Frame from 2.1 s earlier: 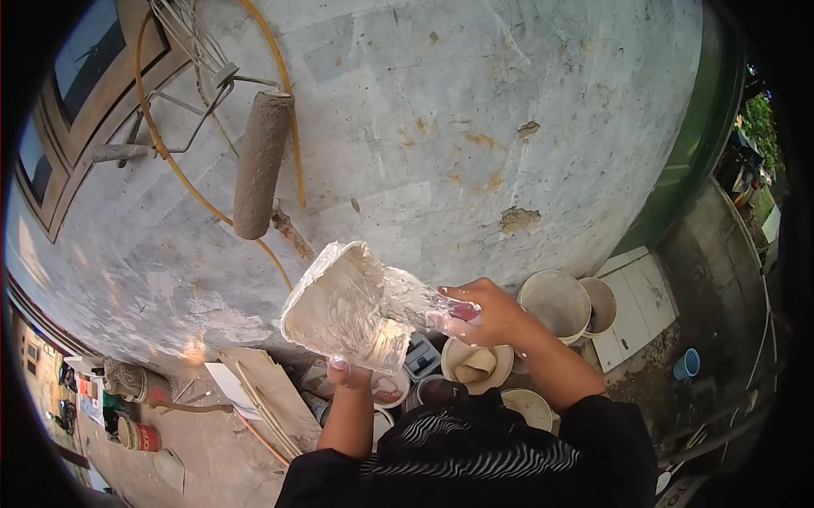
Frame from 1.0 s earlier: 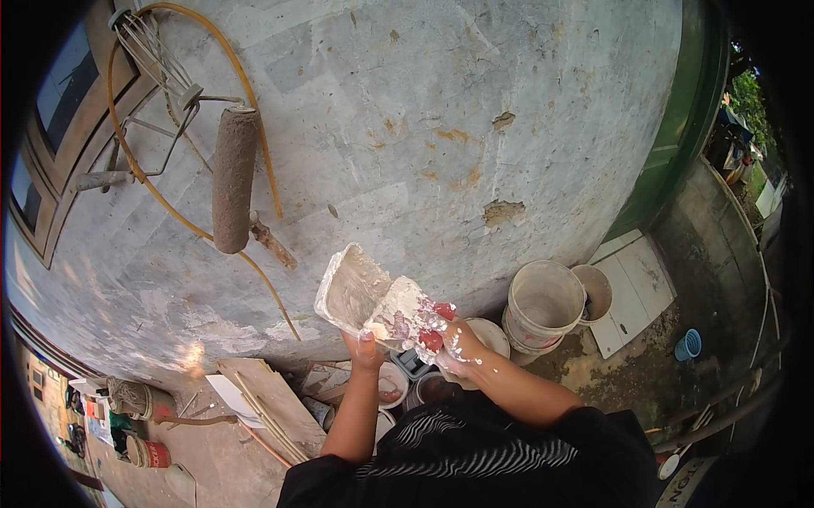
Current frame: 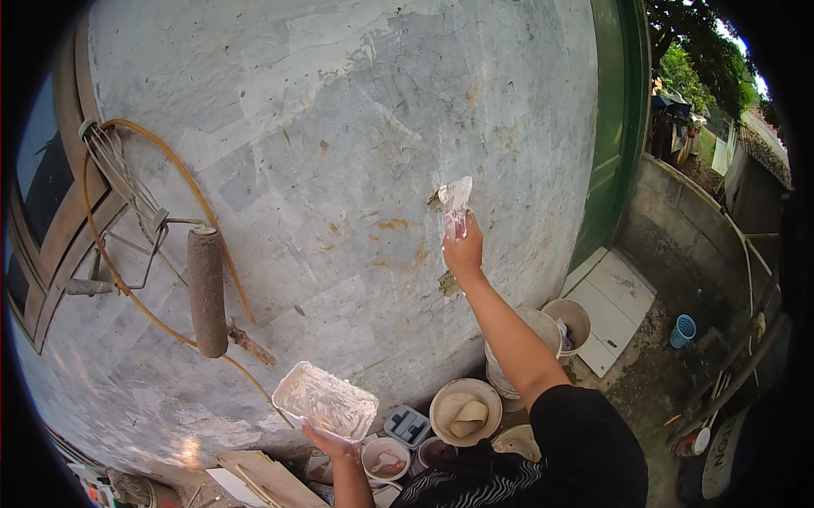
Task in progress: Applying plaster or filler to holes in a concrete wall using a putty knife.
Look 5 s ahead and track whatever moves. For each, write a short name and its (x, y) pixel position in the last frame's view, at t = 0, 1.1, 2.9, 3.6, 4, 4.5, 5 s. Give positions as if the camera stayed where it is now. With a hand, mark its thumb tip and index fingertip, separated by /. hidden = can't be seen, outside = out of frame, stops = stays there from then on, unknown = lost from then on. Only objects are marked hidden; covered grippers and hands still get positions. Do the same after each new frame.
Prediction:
rectangular plastic tub of white filler: (326, 403) (346, 379) (326, 403) (324, 410) (331, 405) (338, 397) (337, 398)
red-handled putty knife: (455, 207) (447, 210) (450, 213) (421, 214) (443, 198) (431, 209) (416, 222)
left hand: (300, 421)/(308, 396) (319, 392)/(335, 371) (300, 419)/(313, 399) (299, 423)/(312, 401) (306, 418)/(320, 398) (310, 410)/(326, 389) (311, 411)/(328, 388)
right hand: (450, 226)/(457, 214) (446, 234)/(451, 226) (442, 250)/(442, 240) (426, 240)/(427, 236) (443, 227)/(442, 221) (426, 238)/(426, 235) (413, 251)/(413, 249)

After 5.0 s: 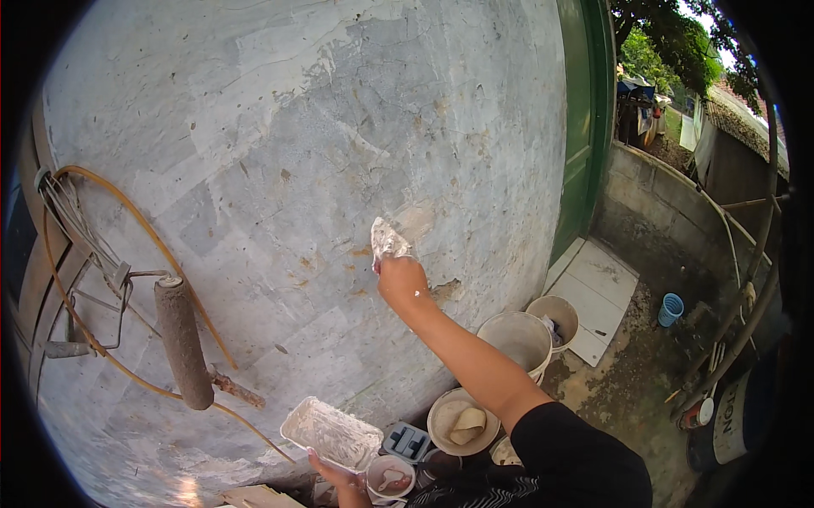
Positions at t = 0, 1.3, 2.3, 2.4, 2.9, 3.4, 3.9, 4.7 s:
rectangular plastic tub of white filler: (331, 433) (330, 453) (314, 471) (316, 468) (321, 469) (311, 493) outside (313, 501)
red-handled putty knife: (388, 243) (484, 358) (405, 168) (400, 169) (403, 166) (397, 151) (390, 156) (402, 152)
left hand: (307, 450)/(320, 424) (303, 470)/(316, 438) (290, 488)/(295, 457) (291, 489)/(297, 457) (296, 487)/(303, 458) outside/(293, 484) outside outside/(293, 492)
right hand: (388, 274)/(388, 271) (488, 365)/(486, 356) (396, 186)/(401, 198) (399, 186)/(403, 196) (391, 171)/(403, 176) (394, 173)/(405, 175) (388, 181)/(398, 176) (401, 182)/(403, 181)

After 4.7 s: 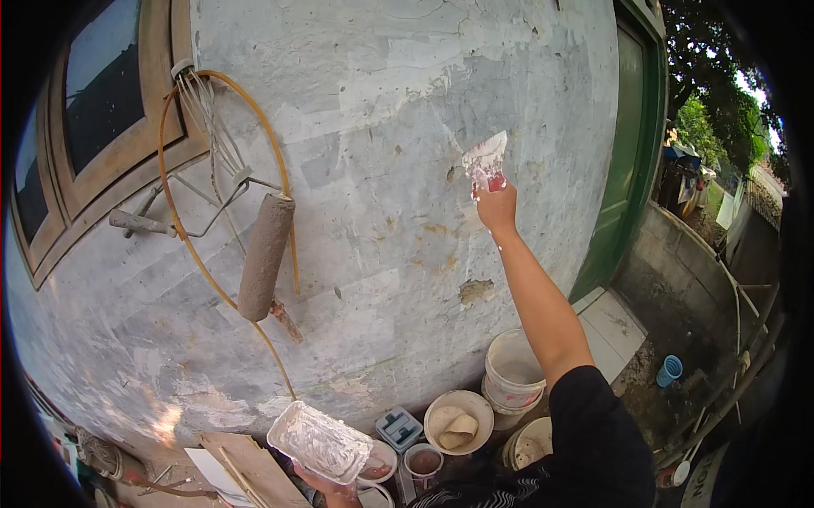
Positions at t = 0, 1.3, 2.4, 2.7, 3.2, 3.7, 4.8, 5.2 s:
rectangular plastic tub of white filler: (319, 441) (364, 368) (357, 382) (353, 385) (355, 381) (357, 383) stops
red-handled putty knife: (487, 163) (485, 188) (483, 177) (479, 171) (472, 163) (472, 163) (468, 150) (466, 152)
left hand: (291, 458)/(302, 429) (338, 386)/(347, 356) (327, 405)/(335, 374) stops
right hand: (482, 183)/(482, 184) (480, 202)/(482, 213) (475, 194)/(474, 195) (478, 189)/(478, 195) (469, 181)/(473, 190) (470, 186)/(469, 184) (467, 173)/(469, 179) (471, 173)/(473, 178)

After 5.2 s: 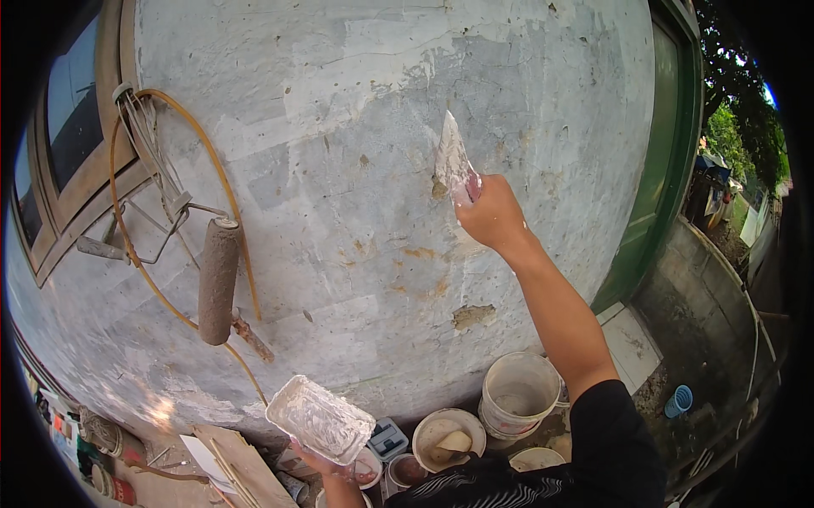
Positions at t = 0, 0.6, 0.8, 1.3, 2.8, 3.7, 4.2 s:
red-handled putty knife: (455, 160) (450, 178) (455, 181) (450, 177) (473, 178) (477, 197) (502, 196)
right hand: (459, 189)/(464, 193) (456, 206)/(458, 205) (452, 213)/(457, 216) (452, 207)/(455, 215) (467, 205)/(472, 218) (474, 225)/(466, 212) (477, 223)/(476, 223)

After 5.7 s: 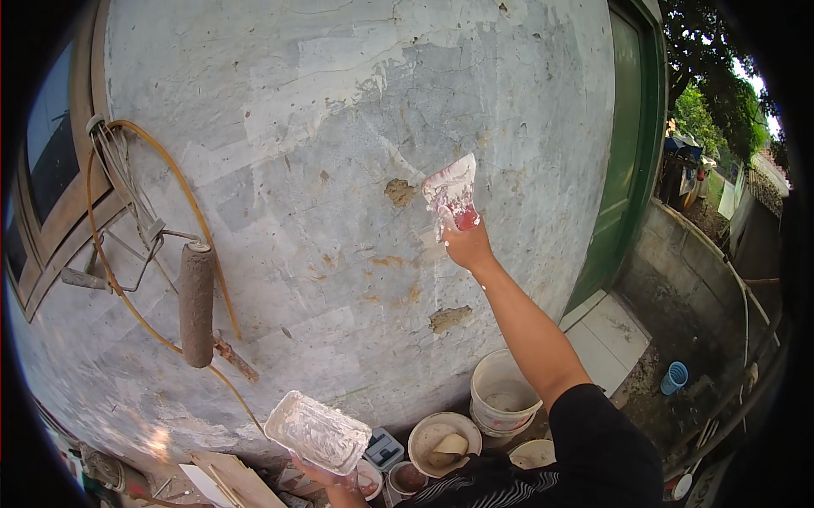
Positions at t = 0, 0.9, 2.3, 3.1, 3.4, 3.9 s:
red-handled putty knife: (453, 193) (447, 193) (453, 202) (441, 205) (449, 200) (442, 202)
right hand: (437, 226)/(441, 227) (438, 220)/(440, 226) (445, 233)/(440, 220) (432, 233)/(427, 231) (432, 238)/(424, 225) (426, 241)/(419, 235)

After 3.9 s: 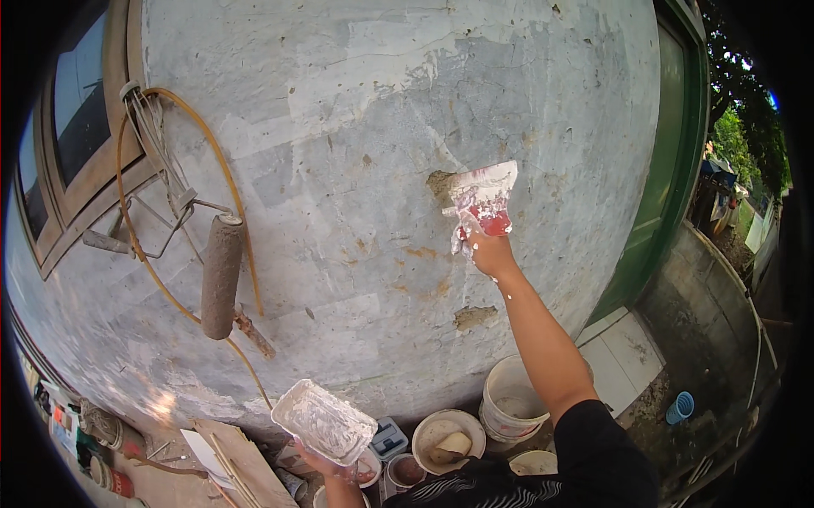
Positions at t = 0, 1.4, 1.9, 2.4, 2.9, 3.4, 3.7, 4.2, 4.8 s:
rectangular plastic tub of white filler: (324, 422) (347, 409) (372, 386) (390, 369) (382, 375) (399, 351) (393, 355) (374, 358) (340, 360)
red-handled putty knife: (483, 199) (451, 391) (457, 365) (455, 366) (445, 361) (452, 362) (450, 358) (482, 290) (454, 211)
left hand: (292, 437)/(308, 406) (338, 444)/(347, 403) (373, 421)/(372, 381) (393, 396)/(387, 367) (401, 399)/(373, 373) (427, 387)/(389, 351) (422, 392)/(383, 358) (368, 385)/(365, 354) (323, 385)/(333, 354)
right hand: (464, 237)/(457, 230) (459, 401)/(454, 392) (462, 375)/(459, 369) (466, 369)/(460, 358) (454, 369)/(449, 370) (460, 366)/(446, 363) (460, 356)/(445, 352) (493, 295)/(483, 284) (458, 233)/(465, 205)

